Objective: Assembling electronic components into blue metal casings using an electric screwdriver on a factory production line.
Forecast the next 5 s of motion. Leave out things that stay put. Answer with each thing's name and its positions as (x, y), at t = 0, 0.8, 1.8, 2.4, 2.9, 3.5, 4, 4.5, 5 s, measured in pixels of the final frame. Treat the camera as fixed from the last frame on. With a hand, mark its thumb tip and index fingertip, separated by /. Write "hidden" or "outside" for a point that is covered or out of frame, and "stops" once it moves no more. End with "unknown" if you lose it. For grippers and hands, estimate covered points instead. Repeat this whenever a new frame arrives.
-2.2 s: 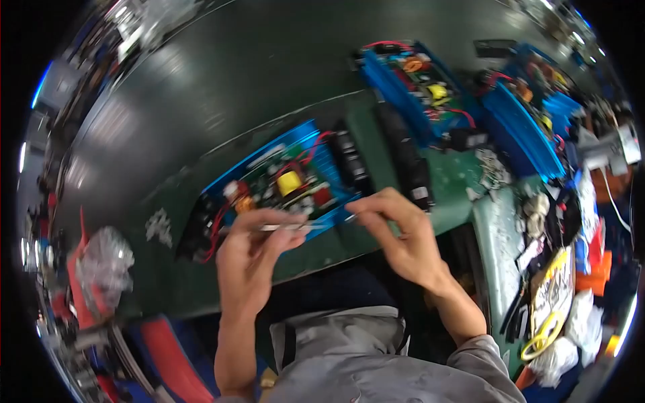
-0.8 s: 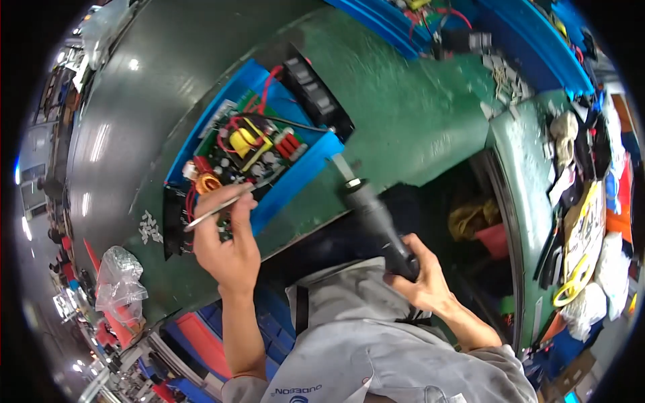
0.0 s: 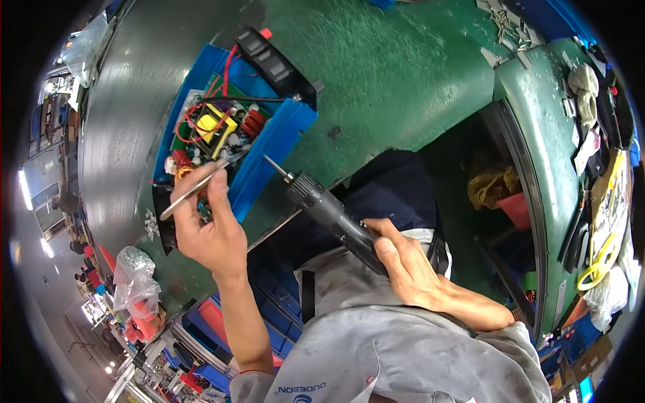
blue inverter casing with circuit board: (227, 136) (227, 136) (236, 144) (232, 148) (225, 123) (225, 123) (225, 123) (225, 123) (230, 131)
black electric screwdriver: (335, 220) (335, 217) (358, 226) (358, 228) (429, 167) hidden hidden (316, 245) (298, 247)
metal tweezers: (197, 188) (203, 185) (293, 194) (296, 212) (175, 241) (169, 243) stops
left hand: (213, 173)/(203, 166) (215, 174)/(206, 166) (264, 197)/(256, 162) (261, 209)/(255, 184) (178, 240)/(171, 234) (154, 209)/(148, 206) (152, 194)/(152, 191) (178, 197)/(181, 190) (200, 195)/(196, 189)
right hand: (382, 237)/(361, 224) (380, 235)/(358, 226) (404, 249)/(385, 256) (403, 227)/(369, 253) (472, 180)/(439, 183) (398, 172)/(394, 169) (437, 171)/(448, 145) (358, 252)/(349, 235) (339, 250)/(333, 232)

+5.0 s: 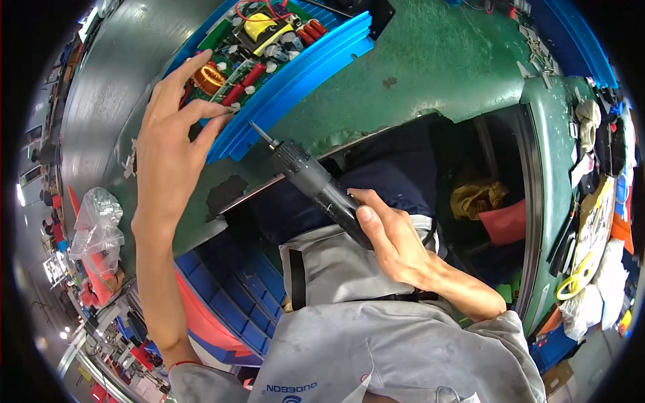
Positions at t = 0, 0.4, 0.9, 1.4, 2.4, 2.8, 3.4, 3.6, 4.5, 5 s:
black electric screwdriver: (322, 191) (335, 203) (353, 216) (370, 204) (349, 180) (341, 177) (356, 183) (368, 190) (408, 185) (428, 164)
left hand: (215, 115)/(212, 106) (224, 115)/(220, 111) (225, 143)/(235, 125) (246, 149)/(250, 111) (103, 144)/(104, 142) (199, 73)/(204, 59) (248, 80)/(248, 69) (264, 90)/(264, 81) (293, 106)/(295, 71) (131, 152)/(127, 146)
right hand: (361, 207)/(347, 194) (373, 190)/(332, 225) (388, 204)/(343, 246) (398, 197)/(344, 241) (387, 204)/(365, 190) (387, 198)/(358, 188) (396, 182)/(356, 207) (408, 178)/(356, 210) (437, 179)/(382, 214) (455, 177)/(428, 183)

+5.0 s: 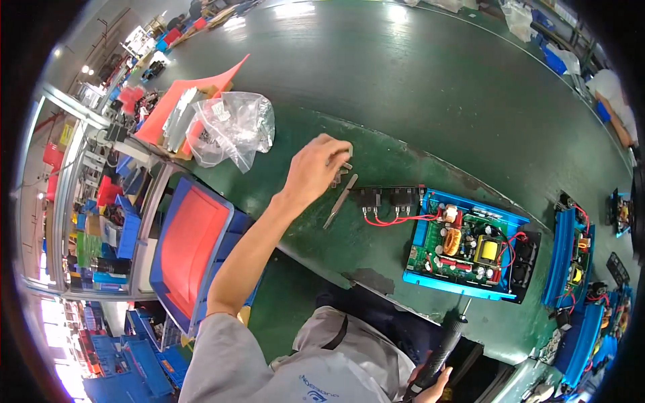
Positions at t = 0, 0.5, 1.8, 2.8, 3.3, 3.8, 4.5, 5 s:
blue inverter casing with circuit board: (468, 245) (468, 245) (458, 235) (462, 242) (473, 149) (433, 54) stops
blue inverter casing with circuit board: (620, 211) (620, 211) (620, 211) (620, 211) (620, 211) (620, 211) (628, 177) (460, 207)
black electric screwdriver: (441, 353) (429, 341) (435, 345) (424, 344) (473, 341) (544, 301) (549, 288) (534, 321)
left hand: (346, 157)/(346, 147) (337, 124)/(333, 122) (439, 264)/(444, 260) (437, 286)/(449, 272) (467, 149)/(469, 136) (565, 122)/(559, 117) (567, 124)/(556, 116) (443, 202)/(407, 208)
right hand: (446, 371)/(430, 361) (423, 364)/(406, 349) (437, 352)/(392, 343) (430, 361)/(385, 347) (444, 362)/(449, 348) (489, 326)/(503, 323) (504, 320)/(516, 313) (479, 330)/(487, 325)

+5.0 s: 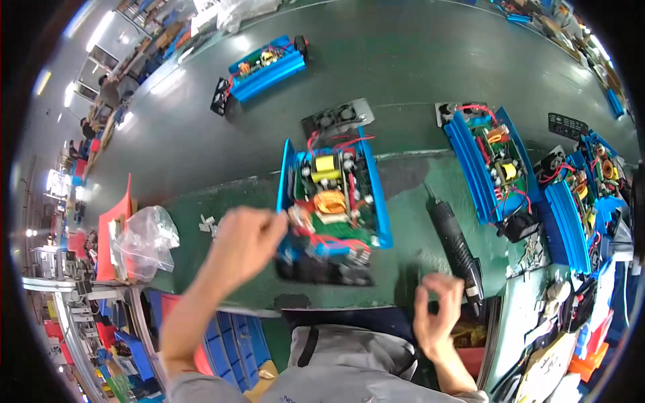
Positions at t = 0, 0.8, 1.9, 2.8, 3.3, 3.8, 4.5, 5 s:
blue inverter casing with circuit board: (331, 196) (355, 249) (330, 241) (335, 235) (346, 241) (350, 252) (342, 239) (344, 227)
metal tweezers: (233, 259) (233, 259) (233, 259) (233, 259) (233, 259) (233, 259) (233, 259) (245, 250)
left hand: (287, 217)/(267, 239) (338, 291)/(323, 279) (302, 266)/(288, 254) (276, 248)/(248, 225) (306, 296)/(301, 280) (296, 301)/(299, 289) (299, 292)/(293, 282) (249, 260)/(240, 254)
right hand: (424, 291)/(426, 284) (409, 265)/(440, 228) (289, 221)/(256, 188) (382, 245)/(374, 228) (447, 246)/(462, 226) (420, 280)/(428, 265) (428, 262)/(441, 239) (362, 220)/(354, 206)

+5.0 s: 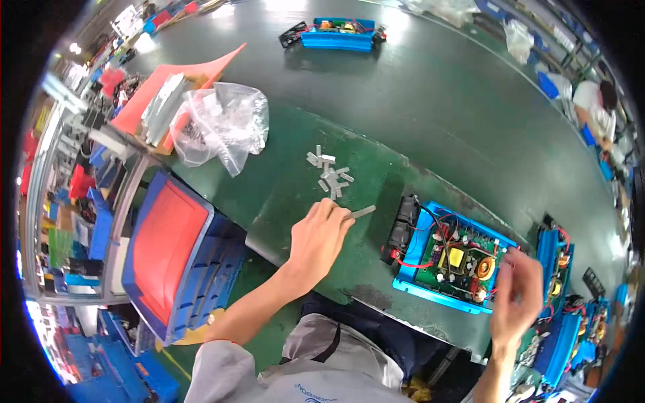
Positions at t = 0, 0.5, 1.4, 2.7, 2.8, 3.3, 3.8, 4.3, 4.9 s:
black electric screwdriver: (506, 326) (506, 326) (506, 326) (411, 345) (393, 337) (393, 332) (396, 343) (397, 357) (397, 339)
metal tweezers: (355, 215) (341, 199) (410, 261) (432, 260) (434, 260) (431, 260) (432, 262) (429, 290) (429, 262)
left hand: (348, 226)/(345, 214) (348, 215)/(345, 209) (409, 267)/(414, 256) (435, 266)/(438, 262) (437, 265)/(440, 259) (436, 265)/(440, 256) (435, 266)/(438, 259) (425, 287)/(436, 284) (433, 266)/(438, 256)
right hand: (503, 268)/(508, 255) (369, 172)/(368, 166) (451, 295)/(447, 285) (394, 375)/(405, 365) (378, 366)/(397, 353) (377, 363)/(399, 347) (420, 361)/(381, 363) (417, 378)/(384, 366) (409, 369)/(399, 352)

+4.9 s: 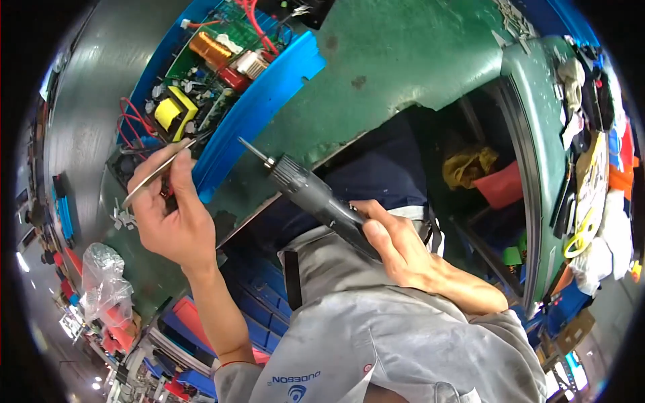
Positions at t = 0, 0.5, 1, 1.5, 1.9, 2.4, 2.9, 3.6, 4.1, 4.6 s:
blue inverter casing with circuit board: (217, 91) (217, 91) (217, 91) (217, 91) (217, 91) (217, 91) (233, 95) (211, 92) (209, 101) (215, 93)
black electric screwdriver: (321, 204) (316, 207) (314, 207) (339, 214) (348, 218) (343, 216) (338, 214) (340, 217) stops
metal tweezers: (161, 169) (159, 172) (174, 181) (196, 189) (190, 194) (194, 209) (198, 221) (208, 245) (242, 198) (233, 204)
left hand: (177, 155)/(162, 149) (175, 159)/(161, 150) (190, 164)/(181, 161) (209, 172)/(188, 168) (202, 179)/(186, 175) (180, 190)/(182, 175) (216, 200)/(196, 196) (226, 202)/(197, 185) (224, 194)/(219, 152) (231, 184)/(217, 158)
right hand: (366, 222)/(347, 206) (354, 217)/(336, 213) (368, 209)/(340, 231) (390, 207)/(350, 242) (376, 221)/(350, 254) (353, 235)/(346, 235) (357, 257)/(355, 247) (360, 265)/(352, 247) (395, 219)/(355, 242) (390, 217)/(359, 248)

